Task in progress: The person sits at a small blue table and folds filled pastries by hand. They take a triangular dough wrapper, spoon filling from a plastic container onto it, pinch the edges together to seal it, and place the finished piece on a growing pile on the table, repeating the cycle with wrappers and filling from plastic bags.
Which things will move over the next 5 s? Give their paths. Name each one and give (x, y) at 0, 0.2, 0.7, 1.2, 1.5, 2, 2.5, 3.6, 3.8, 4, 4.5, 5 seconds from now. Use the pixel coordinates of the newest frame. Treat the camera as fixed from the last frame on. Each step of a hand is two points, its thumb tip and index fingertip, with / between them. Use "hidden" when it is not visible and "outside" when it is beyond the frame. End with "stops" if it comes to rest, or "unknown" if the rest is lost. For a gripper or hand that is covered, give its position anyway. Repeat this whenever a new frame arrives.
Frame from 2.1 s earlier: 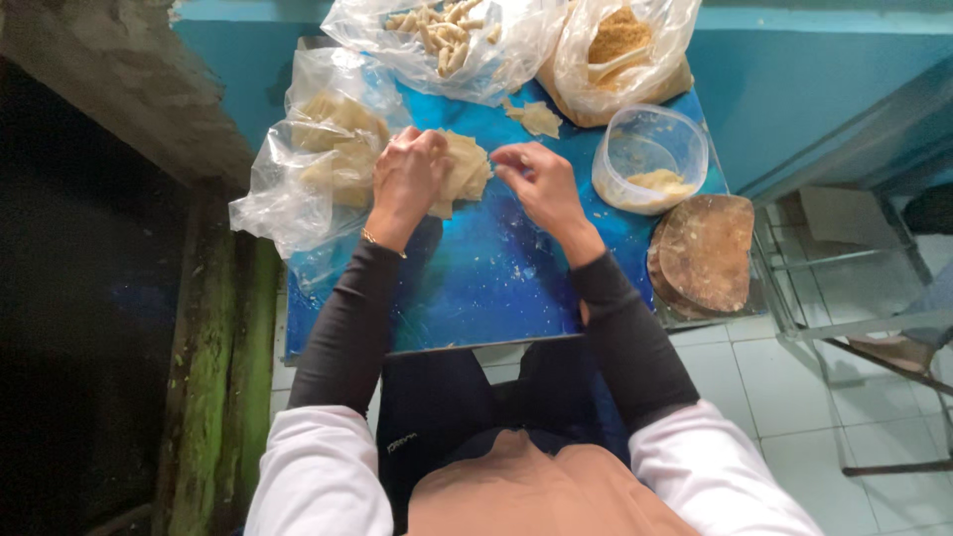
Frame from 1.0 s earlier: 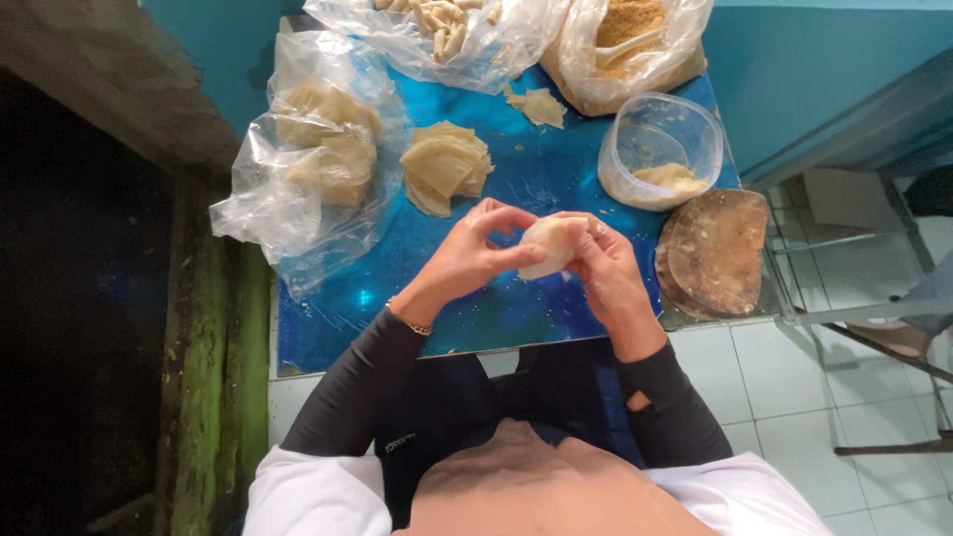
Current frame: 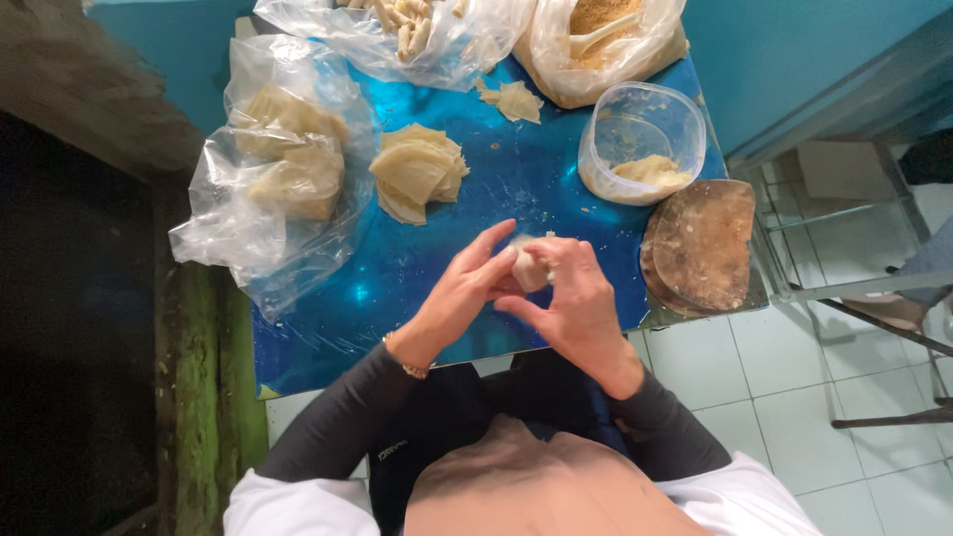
pale dough wrapper: (530, 266) (529, 278) (512, 268) (519, 279) stops
left hand: (511, 256)/(517, 229) (526, 289)/(522, 242) (489, 285)/(495, 283) (511, 322)/(512, 298) (509, 322)/(512, 298) (506, 321)/(505, 294) (502, 315)/(504, 291) (496, 306)/(497, 288) (496, 305)/(498, 286) (496, 306)/(497, 289) (497, 310)/(498, 288) (498, 314)/(494, 293)
right hand: (520, 284)/(541, 240) (545, 271)/(537, 251) (552, 285)/(530, 273) (540, 243)/(534, 240) (576, 91)/(586, 91) (630, 191)/(648, 162) (625, 198)/(633, 173) (556, 263)/(521, 243) (550, 275)/(507, 253) (572, 256)/(529, 236) (654, 131)/(635, 113) (620, 11)/(619, 10)

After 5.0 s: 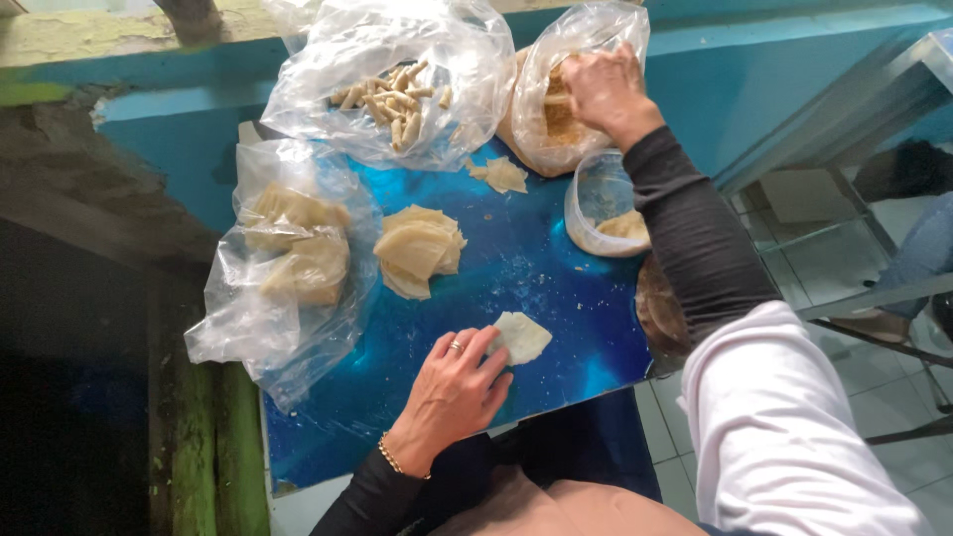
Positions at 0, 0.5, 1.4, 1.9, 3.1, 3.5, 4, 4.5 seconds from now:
white plastic spoon: (563, 98) (558, 123) (541, 321) (529, 336) hidden (580, 103) stops
left hand: (508, 376)/(502, 357) (507, 378)/(503, 353) (487, 352)/(490, 335) (491, 355)/(489, 346) (485, 354)/(470, 343) (485, 349)/(473, 345) (500, 357)/(495, 343) (501, 348)/(499, 343)
right hand: (584, 84)/(583, 83) (564, 101)/(555, 104) (573, 314)/(558, 303) (564, 348)/(543, 335) (585, 106)/(577, 80) (538, 330)/(549, 322) (530, 354)/(527, 332) (520, 346)/(518, 335)

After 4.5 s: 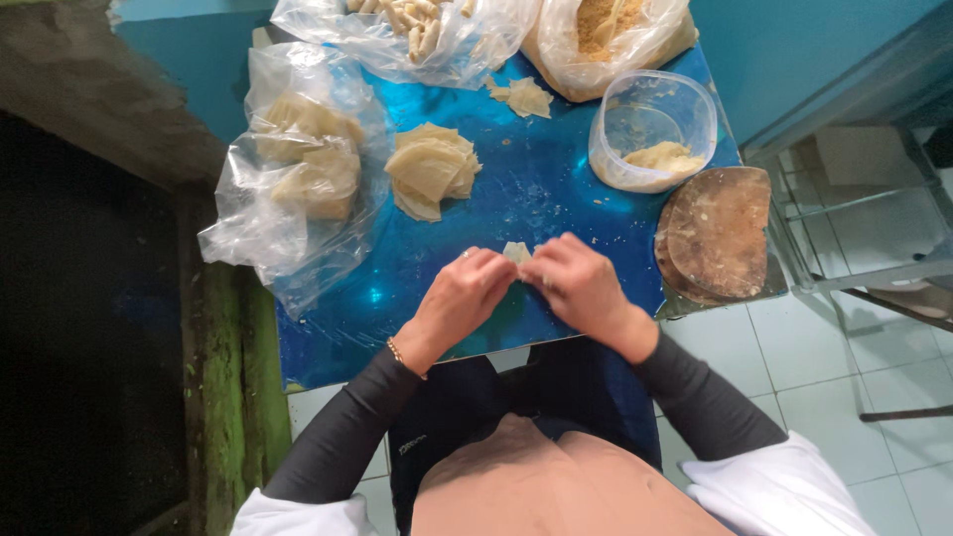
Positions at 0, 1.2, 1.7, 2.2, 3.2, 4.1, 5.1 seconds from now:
pale dough wrapper: (517, 259) (518, 255) (518, 254) (519, 253) (507, 163) hidden hidden
pale dough wrapper: hidden hidden hidden hidden hidden (434, 158) (509, 204)
left hand: (510, 280)/(508, 275) (510, 259)/(505, 254) (510, 261)/(505, 260) (509, 254)/(510, 251) (496, 224)/(496, 223) (501, 228)/(492, 233) (439, 197)/(445, 186)
right hand: (530, 281)/(528, 269) (530, 273)/(523, 264) (525, 267)/(523, 252) (531, 261)/(524, 247) (534, 164)/(529, 165) (439, 156)/(445, 141) (541, 213)/(526, 204)

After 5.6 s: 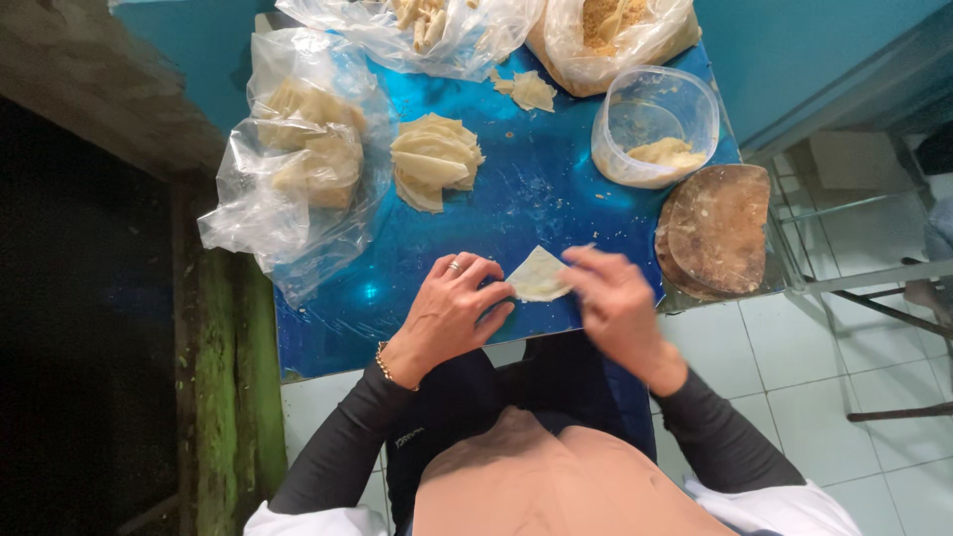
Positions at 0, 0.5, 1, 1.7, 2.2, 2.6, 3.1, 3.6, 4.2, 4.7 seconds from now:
white plastic spoon: (615, 18) (615, 18) (615, 18) (615, 18) (615, 18) (615, 18) (620, 12) (624, 8) (555, 249) (542, 280)
left hand: (510, 306)/(509, 295) (503, 302)/(498, 289) (507, 307)/(501, 294) (512, 314)/(515, 291) (512, 315)/(516, 293) (514, 319)/(513, 296) (517, 320)/(515, 283) (512, 305)/(507, 278) (501, 292)/(505, 272) (497, 290)/(499, 282)
right hand: (587, 291)/(561, 271) (682, 173)/(679, 148) (663, 174)/(665, 171) (640, 196)/(638, 175) (584, 250)/(546, 237) (600, 248)/(576, 239) (633, 11)/(622, 14) outside (591, 237)/(579, 232) (586, 292)/(562, 279)

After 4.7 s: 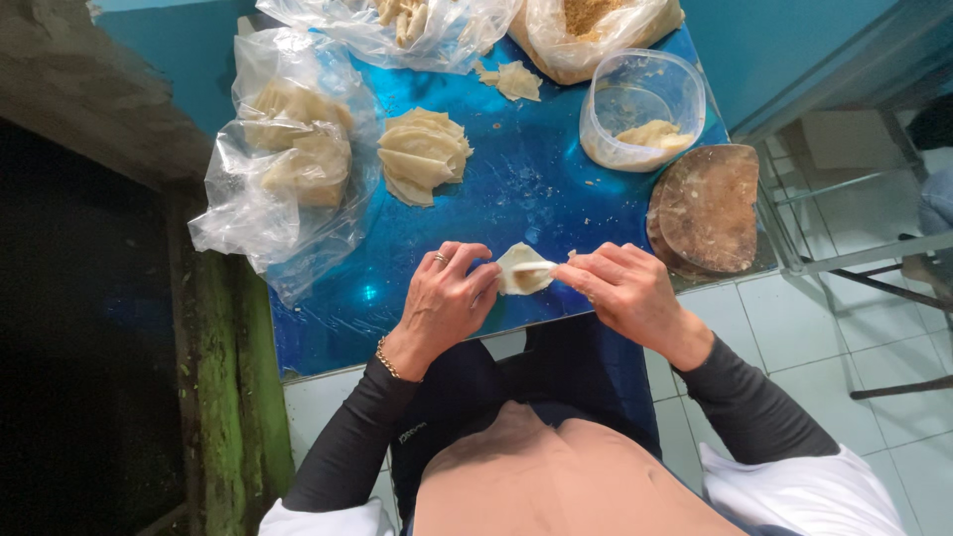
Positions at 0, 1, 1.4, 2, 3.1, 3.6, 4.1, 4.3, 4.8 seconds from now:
white plastic spoon: (535, 266) outside outside (549, 246) hidden hidden hidden hidden hidden
left hand: (492, 281)/(493, 274) (495, 282)/(486, 269) (500, 281)/(491, 270) (493, 278)/(481, 271) (502, 288)/(486, 275) (496, 279)/(485, 277) (505, 283)/(494, 262) (510, 295)/(506, 269) (511, 280)/(509, 275)
right hand: (581, 279)/(555, 267) outside outside (586, 235)/(577, 228) outside (552, 270)/(563, 261) (540, 275)/(551, 254) (535, 290)/(537, 266) (531, 288)/(522, 271)

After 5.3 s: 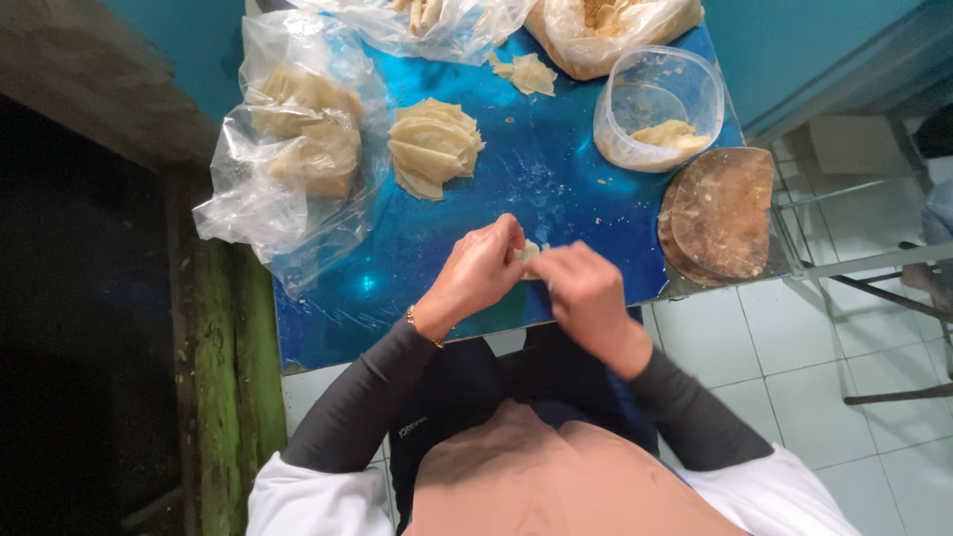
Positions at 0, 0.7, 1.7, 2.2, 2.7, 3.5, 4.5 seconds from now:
pale dough wrapper: (529, 259) (531, 256) (531, 247) (517, 224) hidden hidden hidden
pale dough wrapper: hidden hidden hidden hidden hidden (429, 147) (502, 236)
left hand: (521, 255)/(512, 247) (520, 256)/(516, 257) (517, 260)/(518, 254) (513, 230)/(508, 229) (514, 223)/(498, 231) (406, 178)/(401, 166) (500, 226)/(490, 228)
right hand: (544, 279)/(531, 264) (535, 275)/(537, 265) (538, 258)/(534, 239) (519, 252)/(517, 213) outside (441, 164)/(445, 153) (512, 250)/(522, 224)

